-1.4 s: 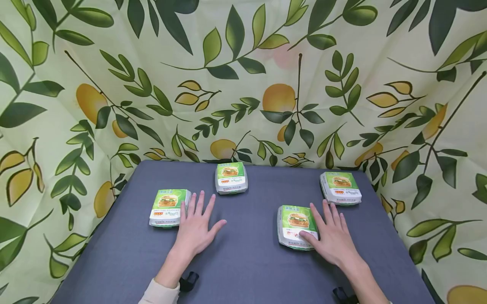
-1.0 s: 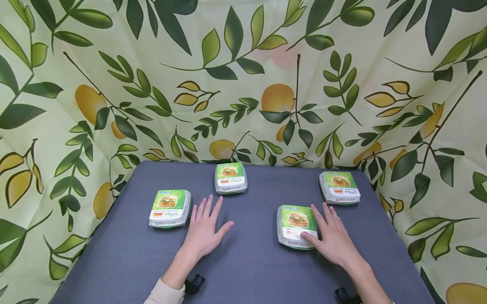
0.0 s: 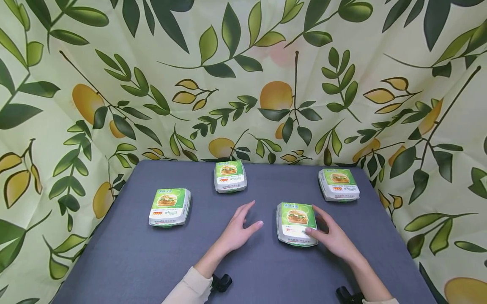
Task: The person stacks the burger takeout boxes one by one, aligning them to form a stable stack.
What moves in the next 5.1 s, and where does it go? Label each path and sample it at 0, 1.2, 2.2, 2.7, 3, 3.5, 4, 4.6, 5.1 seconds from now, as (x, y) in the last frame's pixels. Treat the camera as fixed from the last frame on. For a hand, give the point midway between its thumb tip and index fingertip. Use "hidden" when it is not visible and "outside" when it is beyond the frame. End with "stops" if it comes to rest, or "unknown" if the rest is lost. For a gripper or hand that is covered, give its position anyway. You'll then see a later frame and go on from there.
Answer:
green and white burger box: (296, 224) (293, 223) (267, 222) (260, 222) stops
left hand: (261, 213) (285, 221) (259, 221) (251, 222) (250, 221) (254, 223) stops
right hand: (313, 218) (305, 219) (278, 218) (270, 220) (268, 219) (270, 220) (269, 221) (284, 221) (308, 205)

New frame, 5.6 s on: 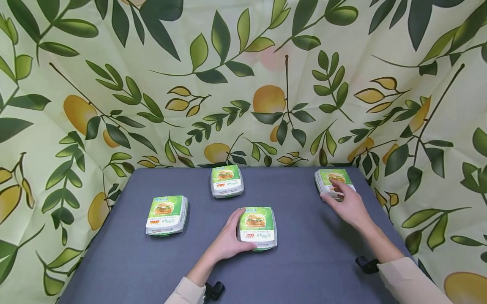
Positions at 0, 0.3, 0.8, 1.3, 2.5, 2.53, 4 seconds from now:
green and white burger box: (335, 185) (335, 185) (335, 185) (335, 185) (323, 190) (322, 190) (296, 195)
right hand: (331, 188) (345, 181) (352, 178) (348, 182) (335, 189) (335, 189) (309, 195)

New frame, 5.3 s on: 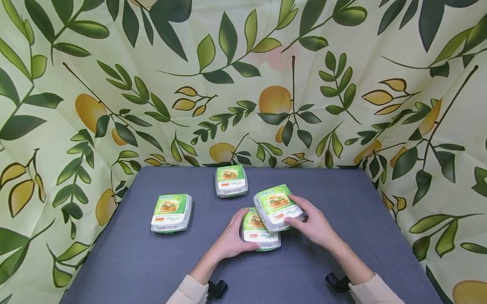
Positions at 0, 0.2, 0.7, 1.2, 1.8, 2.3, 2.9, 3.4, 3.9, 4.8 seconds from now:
green and white burger box: (279, 208) (277, 209) (271, 213) (264, 218) stops
left hand: (257, 229) (257, 228) (253, 226) (254, 222) (252, 218) (253, 219) (243, 213) (226, 189) (227, 179) (227, 182)
right hand: (290, 209) (287, 211) (282, 216) (279, 221) (278, 220) (278, 222) stops

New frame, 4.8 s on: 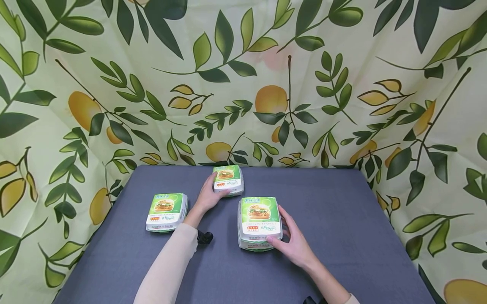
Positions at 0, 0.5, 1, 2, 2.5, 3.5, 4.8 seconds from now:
green and white burger box: (228, 181) (227, 178) (226, 177) (230, 179) (240, 188) (253, 198) (259, 203)
left hand: (224, 181) (222, 180) (221, 179) (223, 182) (233, 189) (248, 201) (247, 204)
right hand: (276, 223) (275, 222) (274, 223) (274, 223) (274, 223) (277, 221) (279, 207)

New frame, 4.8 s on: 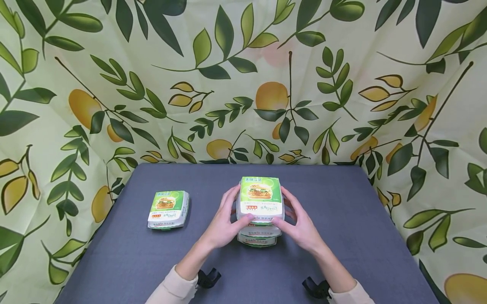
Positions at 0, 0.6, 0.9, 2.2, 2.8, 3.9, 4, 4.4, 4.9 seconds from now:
left hand: (249, 201) (249, 202) (249, 204) (237, 205) (209, 199) (172, 200) (169, 200) (163, 206) (163, 213)

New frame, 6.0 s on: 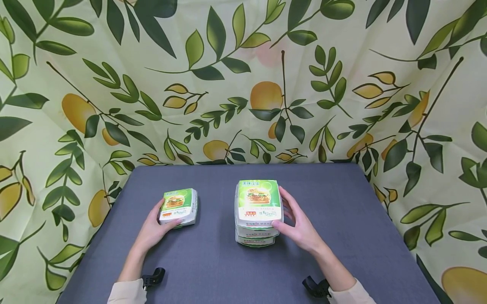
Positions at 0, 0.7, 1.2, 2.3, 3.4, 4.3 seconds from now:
green and white burger box: (179, 208) (190, 200) (196, 193) (206, 182) (230, 179) (245, 181)
left hand: (171, 211) (183, 203) (188, 197) (196, 187) (222, 182) (239, 183)

